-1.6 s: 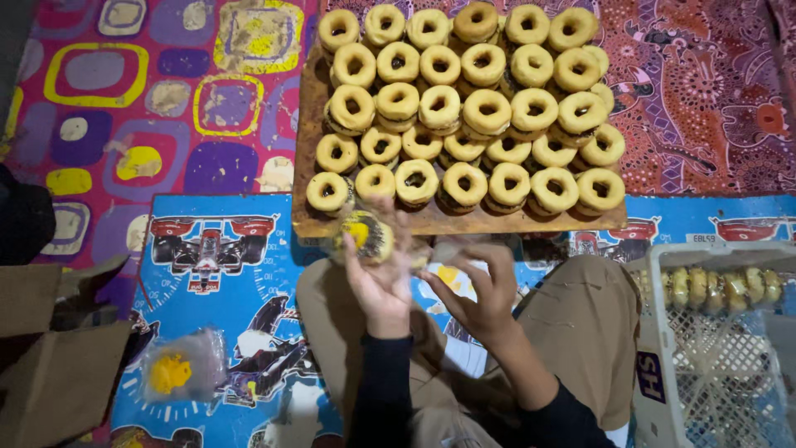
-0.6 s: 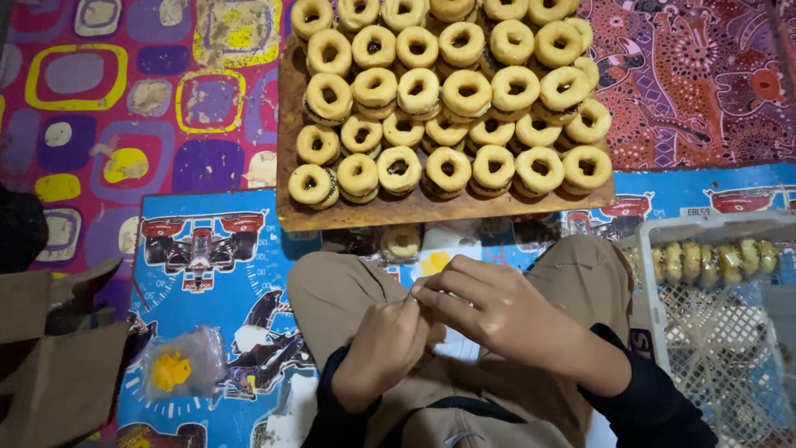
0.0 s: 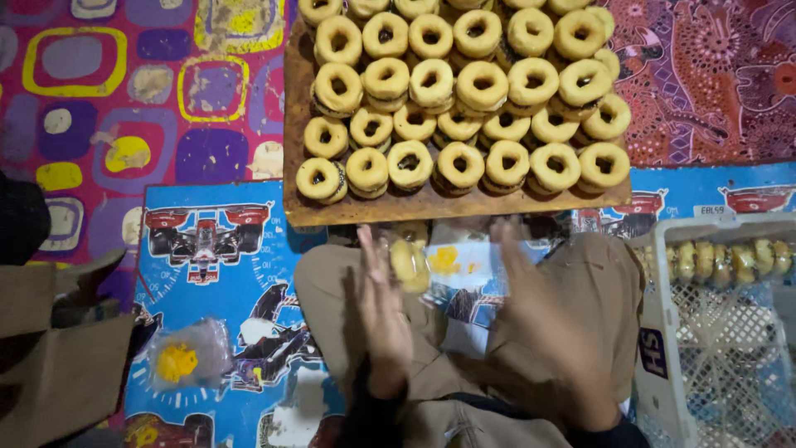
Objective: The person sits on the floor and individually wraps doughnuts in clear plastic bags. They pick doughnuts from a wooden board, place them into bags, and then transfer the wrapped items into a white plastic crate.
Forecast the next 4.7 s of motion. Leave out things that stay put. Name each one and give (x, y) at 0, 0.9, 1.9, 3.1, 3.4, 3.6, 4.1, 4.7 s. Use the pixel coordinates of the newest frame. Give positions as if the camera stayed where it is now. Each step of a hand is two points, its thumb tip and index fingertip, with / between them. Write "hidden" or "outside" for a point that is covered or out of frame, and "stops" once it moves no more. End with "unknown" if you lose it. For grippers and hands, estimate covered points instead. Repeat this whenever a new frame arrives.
chocolate sprinkle doughnut: (409, 264) (371, 273) (472, 261) hidden hidden hidden hidden hidden
clear plastic bag with yellow logo: (405, 261) (371, 278) (472, 258) hidden hidden hidden hidden hidden
doughnut in clear wrapper: (412, 231) (412, 231) (483, 268) hidden hidden hidden hidden hidden
chocolate sprinkle doughnut: (318, 178) (318, 178) (318, 178) (318, 178) (318, 178) (318, 178) (318, 178) (316, 195)
clear plastic bag with yellow logo: hidden hidden hidden (493, 252) (452, 259) (435, 252) (451, 265) (215, 289)
left hand: (369, 274)/(361, 230) (348, 281)/(347, 287) (455, 260)/(456, 253) (590, 341)/(571, 301) (436, 267)/(414, 246) (441, 250)/(417, 236) (477, 266)/(480, 260) (185, 291)/(198, 280)
right hand: (496, 300)/(492, 237) (396, 282)/(392, 289) (455, 285)/(481, 240) (577, 265)/(577, 258) (467, 239)/(470, 231) (456, 238)/(456, 231) (480, 292)/(468, 270) (295, 222)/(313, 188)

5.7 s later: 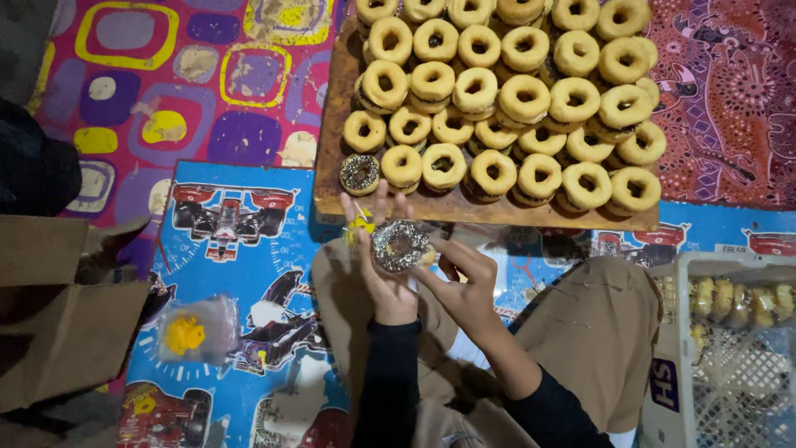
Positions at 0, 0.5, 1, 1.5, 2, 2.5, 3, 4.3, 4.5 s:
chocolate sprinkle doughnut: (399, 245) (398, 249) (458, 305) (491, 337) (419, 244) (436, 295) (389, 282) (421, 236) (421, 236)
clear plastic bag with yellow logo: (373, 233) (392, 244) (469, 306) (507, 335) (421, 239) (440, 285) (391, 283) (421, 236) (421, 236)
clear plastic bag with yellow logo: hidden hidden hidden hidden hidden hidden (474, 262) (522, 262) (394, 258)
left hand: (358, 234)/(347, 194) (381, 250)/(383, 202) (469, 303)/(460, 280) (477, 312)/(484, 308) (410, 258)/(399, 225) (424, 238)/(430, 244) (370, 285)/(358, 276) (510, 305)/(512, 271) (363, 240)/(380, 228)
right hand: (414, 266)/(429, 236) (444, 266)/(471, 250) (465, 279)/(464, 253) (500, 320)/(480, 288) (535, 271)/(541, 245) (438, 289)/(436, 251) (405, 294)/(402, 303) (496, 283)/(512, 251) (405, 321)/(390, 280)

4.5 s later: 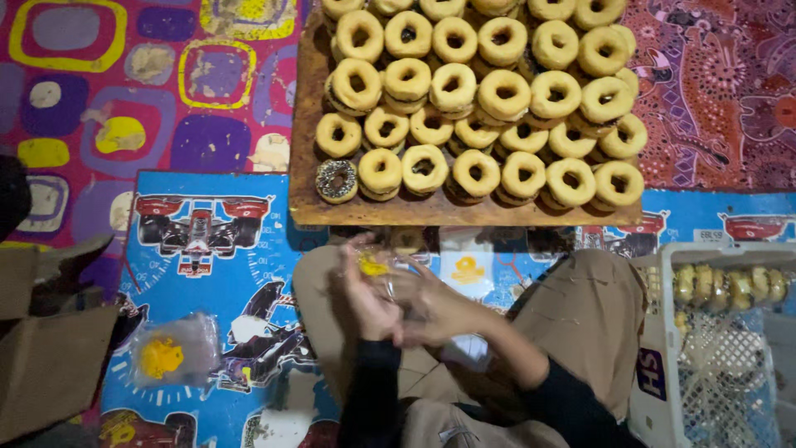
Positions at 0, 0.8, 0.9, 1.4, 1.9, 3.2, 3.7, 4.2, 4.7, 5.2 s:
chocolate sprinkle doughnut: (379, 168) (410, 282) (396, 280) (410, 268) (467, 342) (407, 304) (390, 299) (379, 278) (416, 251) (409, 246)
clear plastic bag with yellow logo: (379, 270) (342, 248) (366, 260) (408, 265) (466, 337) (405, 298) (390, 291) (376, 279) (416, 251) (409, 246)
clear plastic bag with yellow logo: hidden hidden hidden hidden hidden hidden hidden (466, 265) (461, 270) (497, 262)
left hand: (346, 252)/(363, 238) (312, 248)/(329, 220) (335, 258)/(349, 228) (375, 252)/(396, 227) (455, 311)/(448, 312) (382, 264)/(391, 250) (365, 261)/(371, 260) (367, 274)/(353, 273) (410, 242)/(394, 243) (477, 290)/(463, 260)
right hand: (395, 335)/(376, 293) (418, 301)/(432, 260) (404, 302)/(415, 263) (440, 311)/(436, 312) (455, 312)/(462, 288) (408, 312)/(416, 241) (415, 249)/(413, 257) (422, 271)/(423, 278) (457, 254)/(457, 247) (478, 286)/(492, 261)

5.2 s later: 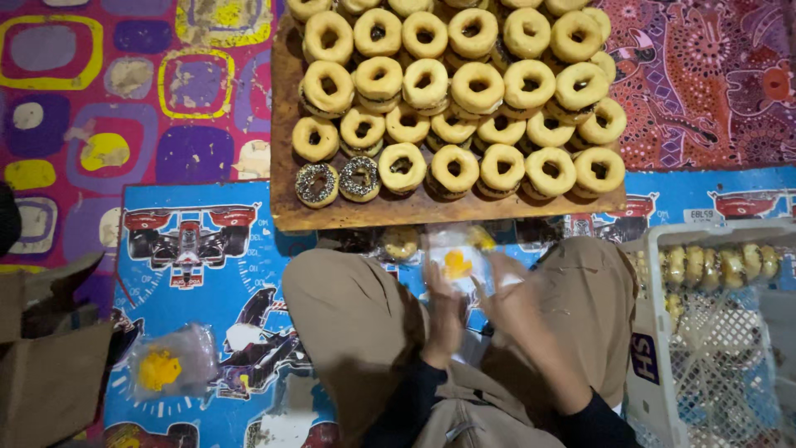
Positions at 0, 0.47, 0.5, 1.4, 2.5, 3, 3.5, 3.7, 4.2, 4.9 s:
chocolate sprinkle doughnut: (402, 167) (395, 169) (394, 170) (375, 252) (379, 302) (398, 290) (347, 258) (347, 280) (335, 267) (400, 246)
clear plastic bag with yellow logo: (483, 253) (302, 258) (300, 258) (369, 250) (376, 292) (391, 283) (354, 257) (346, 279) (334, 267) (400, 245)
left hand: (463, 283)/(448, 252) (268, 255)/(283, 240) (269, 256)/(286, 240) (338, 240)/(369, 209) (365, 281)/(383, 270) (351, 276)/(347, 250) (324, 263)/(328, 260) (325, 267)/(329, 264) (304, 251)/(302, 249) (392, 227)/(388, 234)
right hand: (466, 278)/(479, 252) (399, 170)/(374, 154) (396, 168)/(375, 152) (412, 286)/(416, 274) (525, 260)/(525, 260) (394, 299)/(396, 233) (389, 249)/(382, 250) (369, 267)/(358, 254) (361, 247)/(358, 246) (409, 232)/(425, 227)

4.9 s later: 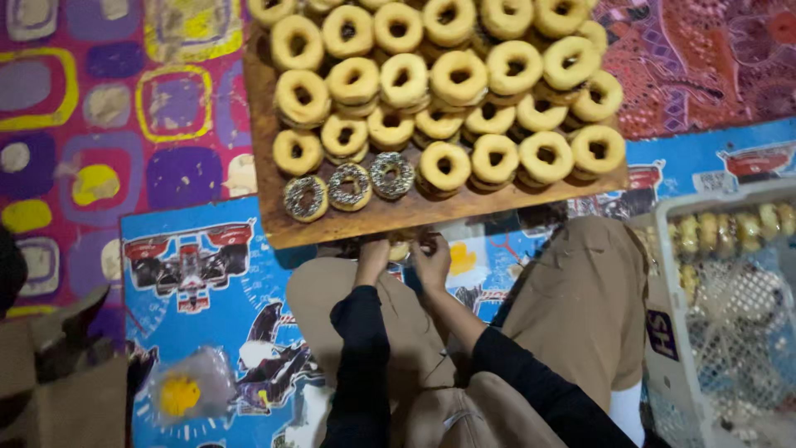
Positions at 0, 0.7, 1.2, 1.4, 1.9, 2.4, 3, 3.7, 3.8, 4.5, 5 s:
chocolate sprinkle doughnut: (399, 250) (684, 275) hidden hidden hidden hidden hidden hidden hidden hidden hidden
clear plastic bag with yellow logo: (399, 250) (683, 275) hidden hidden hidden hidden hidden hidden hidden hidden hidden
chocolate sprinkle doughnut: (444, 165) (444, 165) (444, 165) (444, 165) (444, 165) (444, 165) (444, 165) (418, 279) (407, 268) (373, 281) (441, 340)
clear plastic bag with yellow logo: hidden (468, 255) (468, 255) (468, 255) (450, 263) (456, 246) (394, 282) (382, 253) (390, 256) (365, 276) (441, 334)
left hand: (390, 232)/(387, 239) (570, 311)/(560, 257) (459, 263)/(469, 248) (430, 271)/(419, 258) (403, 292)/(383, 274) (467, 259)/(470, 263) (369, 263)/(378, 255) (354, 249)/(364, 237) (362, 257)/(370, 242) (345, 279)/(367, 249) (431, 312)/(437, 307)
right hand: (407, 235)/(423, 229) (722, 275)/(681, 255) (704, 272)/(774, 262) (711, 248)/(756, 236) (440, 244)/(437, 218) (473, 279)/(465, 265) (411, 310)/(406, 281) (427, 306)/(435, 271) (417, 295)/(425, 265) (406, 318)/(406, 318) (415, 304)/(417, 284)

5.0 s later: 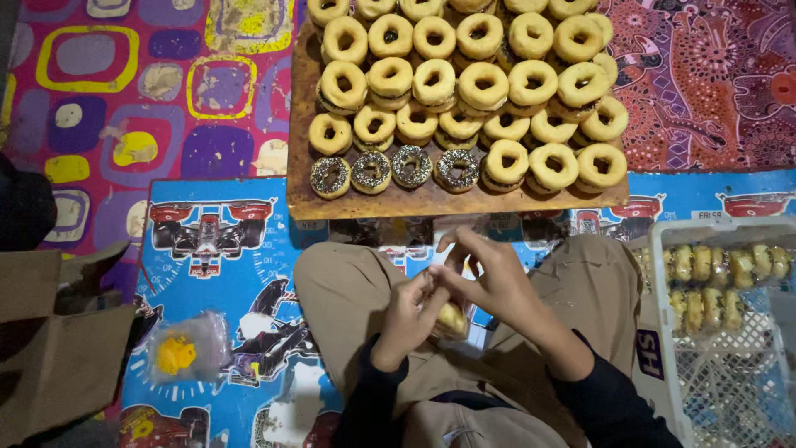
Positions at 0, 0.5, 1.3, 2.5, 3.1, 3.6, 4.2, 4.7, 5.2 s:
chocolate sprinkle doughnut: (450, 319) (422, 318) hidden (418, 279) (358, 250) (378, 259) (398, 233) stops
clear plastic bag with yellow logo: (450, 314) (433, 308) (412, 277) (410, 275) (361, 253) (375, 261) (398, 233) stops
clear plastic bag with yellow logo: hidden hidden hidden hidden (453, 254) (465, 272) (481, 296) (487, 285) (488, 275)
left hand: (445, 289)/(449, 287) (417, 292)/(424, 292) (414, 292)/(420, 268) (366, 282)/(369, 261) (340, 264)/(326, 253) (368, 268)/(345, 258) (459, 269)/(472, 269) (477, 263)/(491, 276) (469, 260)/(486, 266)
right hand: (434, 272)/(438, 254) (473, 263)/(473, 249) (419, 290)/(414, 268) (405, 291)/(421, 234) (391, 262)/(388, 266) (421, 198)/(428, 185) (474, 278)/(487, 252) (495, 299)/(493, 285) (506, 287)/(498, 263)

